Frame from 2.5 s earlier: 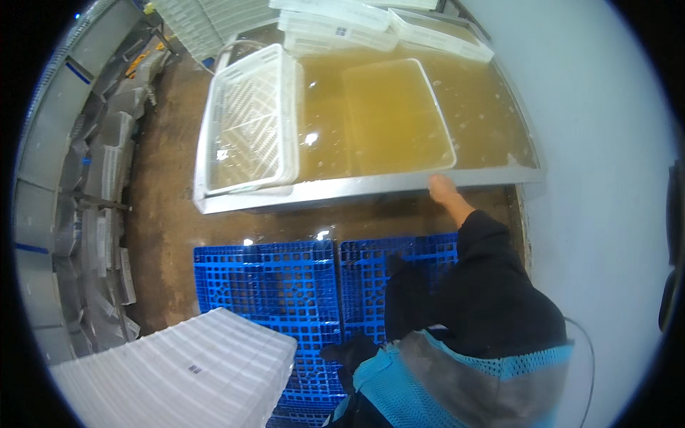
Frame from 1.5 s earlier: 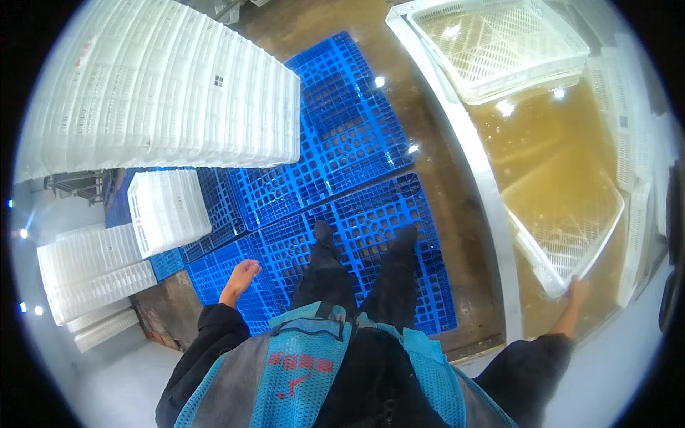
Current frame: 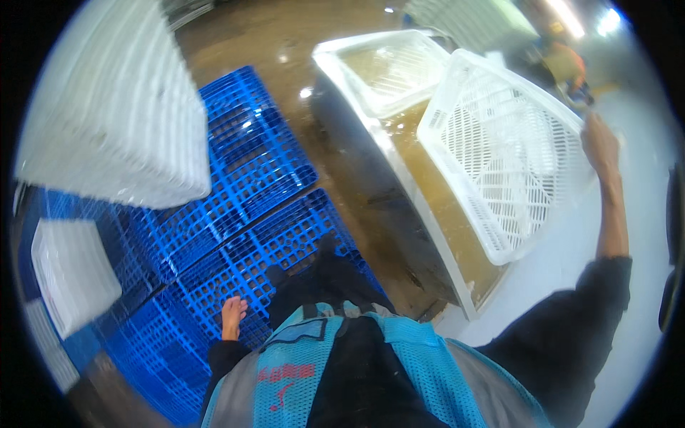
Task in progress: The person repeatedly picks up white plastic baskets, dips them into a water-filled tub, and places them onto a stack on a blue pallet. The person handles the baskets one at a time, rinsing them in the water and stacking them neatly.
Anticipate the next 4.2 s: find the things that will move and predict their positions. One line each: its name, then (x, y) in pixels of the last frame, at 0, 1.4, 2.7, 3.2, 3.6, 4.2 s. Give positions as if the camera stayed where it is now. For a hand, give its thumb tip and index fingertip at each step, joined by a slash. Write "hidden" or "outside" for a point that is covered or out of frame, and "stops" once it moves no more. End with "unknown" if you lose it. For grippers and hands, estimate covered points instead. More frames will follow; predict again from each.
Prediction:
white perforated plastic basket: (505, 155) (259, 157) stops
white perforated plastic basket: hidden (458, 157) (497, 169) (526, 156) (538, 138) (476, 60)
left hand: (237, 298)/(241, 298) (268, 335)/(268, 341) (316, 282)/(314, 282) (325, 250)/(322, 249) (355, 215)/(351, 212) (258, 274)/(264, 273)
right hand: (590, 129)/(590, 122) (434, 186)/(432, 180) (506, 164)/(504, 163) (569, 142)/(564, 142) (599, 127)/(592, 124) (567, 51)/(557, 40)

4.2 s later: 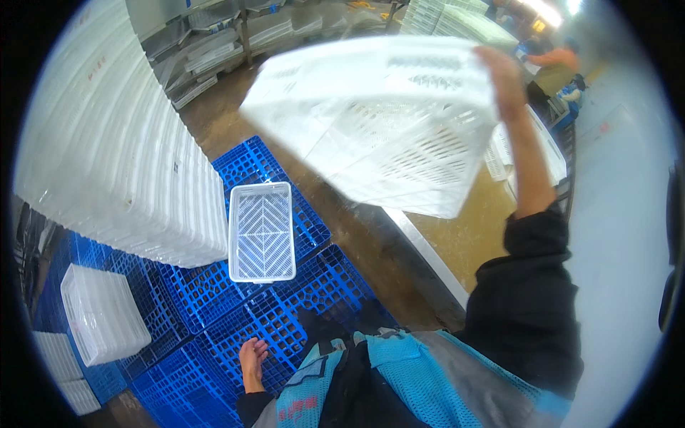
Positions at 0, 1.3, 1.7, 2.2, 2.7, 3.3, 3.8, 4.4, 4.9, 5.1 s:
white perforated plastic basket: (380, 123) (251, 233) (270, 243) (262, 235) (268, 160) (387, 134) (337, 129) (258, 222) (269, 232) (268, 234)
left hand: (250, 339)/(257, 338) (244, 290)/(261, 298) (274, 285)/(283, 288) (276, 273)/(274, 277) (260, 244)/(260, 242) (296, 320)/(297, 320) (282, 244)/(283, 243) (258, 235)/(268, 225) (251, 294)/(264, 301) (264, 280)/(272, 286)
right hand: (483, 57)/(471, 49) (288, 262)/(291, 258) (310, 277)/(309, 277) (292, 274)/(297, 269) (315, 161)/(312, 171) (436, 167)/(423, 160) (390, 148)/(385, 159) (288, 227)/(299, 224) (287, 284)/(290, 279) (287, 283)/(287, 279)

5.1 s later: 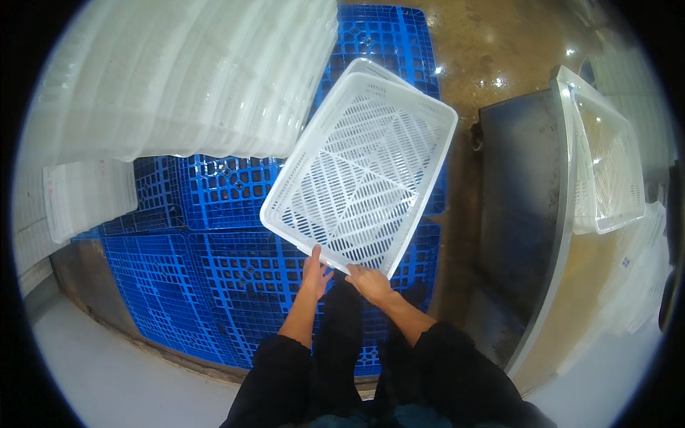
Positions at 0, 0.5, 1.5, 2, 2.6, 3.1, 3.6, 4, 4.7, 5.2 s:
white perforated plastic basket: (360, 173) (358, 176) (360, 164) (359, 164) (355, 172) (350, 167) (328, 167) (336, 170) stops
left hand: (317, 247)/(321, 251) (330, 265)/(318, 254) (312, 245)/(308, 235) (310, 237)/(308, 229) (316, 234)/(319, 226) (315, 234)/(317, 226) (285, 222)/(291, 215) (296, 235)/(300, 227) (324, 248)/(319, 247) (325, 249)/(317, 244)
right hand: (350, 280)/(353, 271) (413, 250)/(431, 242) (376, 247)/(379, 236) (374, 241)/(378, 231) (379, 233)/(386, 228) (377, 229)/(379, 220) (351, 223)/(358, 205) (361, 234)/(365, 222) (388, 233)/(389, 227) (400, 229)/(402, 221)

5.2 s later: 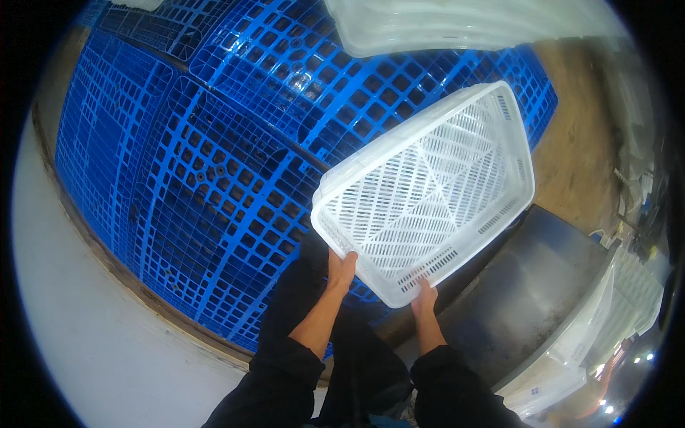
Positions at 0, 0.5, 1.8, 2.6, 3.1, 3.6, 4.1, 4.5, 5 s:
white perforated plastic basket: (428, 193) (434, 202) (452, 205) stops
white perforated plastic basket: hidden hidden (515, 405) (499, 359) (501, 403) outside outside outside outside
left hand: (354, 254)/(342, 235) (355, 254)/(344, 235) (260, 272)/(255, 261) (268, 373)/(262, 365) (299, 388)/(294, 380) (306, 390)/(302, 381) (365, 391)/(360, 381) (374, 393)/(368, 382) (383, 399)/(376, 383)
right hand: (419, 280)/(422, 272) (417, 287)/(422, 277) (464, 396)/(469, 389) (468, 352)/(470, 349) (470, 398)/(471, 398) outside outside outside outside

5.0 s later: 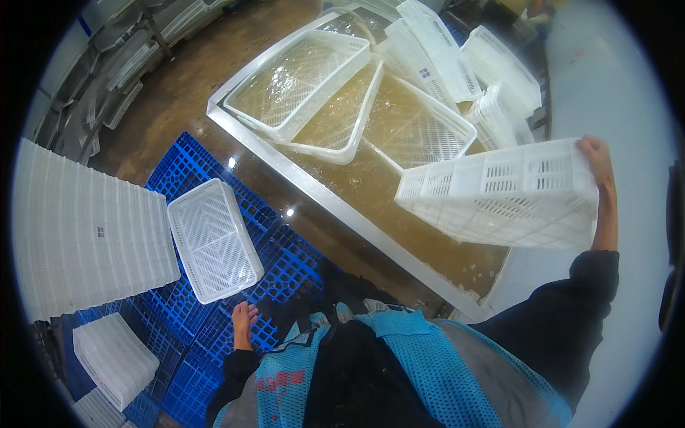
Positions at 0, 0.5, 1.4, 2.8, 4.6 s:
white perforated plastic basket: (501, 195) (461, 134) (167, 247) (238, 162) (201, 253)
left hand: (245, 303)/(248, 302) (242, 305)/(246, 304) (173, 286)/(184, 276) (214, 307)/(206, 303) (194, 322)/(198, 310)
right hand: (579, 141)/(582, 153) (598, 47)/(587, 56) (149, 248)/(158, 241) (312, 175)/(302, 165) (264, 280)/(264, 274)

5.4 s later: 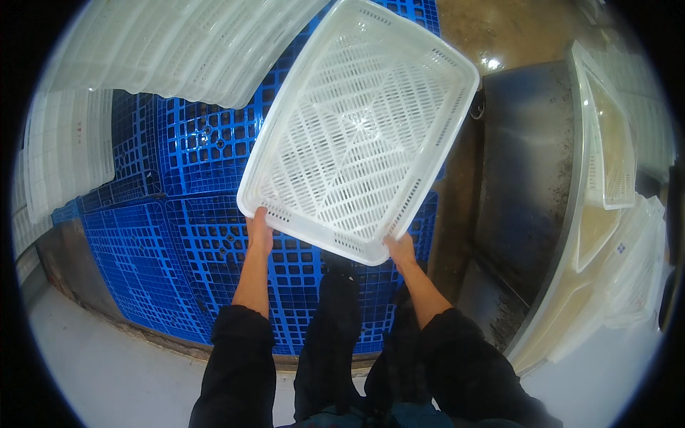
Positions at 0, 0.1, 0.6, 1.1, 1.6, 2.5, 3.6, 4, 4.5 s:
white perforated plastic basket: (359, 134) (361, 131) (359, 120) stops
white perforated plastic basket: (557, 319) (557, 319) (557, 319) (561, 334) (558, 331) (582, 373) (568, 418) hidden hidden
left hand: (265, 209)/(258, 197) (267, 203)/(259, 192) (258, 238)/(260, 233) (300, 307)/(298, 304) (347, 339)/(342, 335) (525, 372)/(521, 357) (258, 408)/(259, 389) (209, 391)/(213, 377) outside
right hand: (384, 238)/(387, 224) (387, 234)/(388, 222) (395, 258)/(401, 245) (554, 306)/(554, 308) (548, 311)/(544, 310) (590, 377)/(582, 377) (594, 419)/(590, 408) unknown

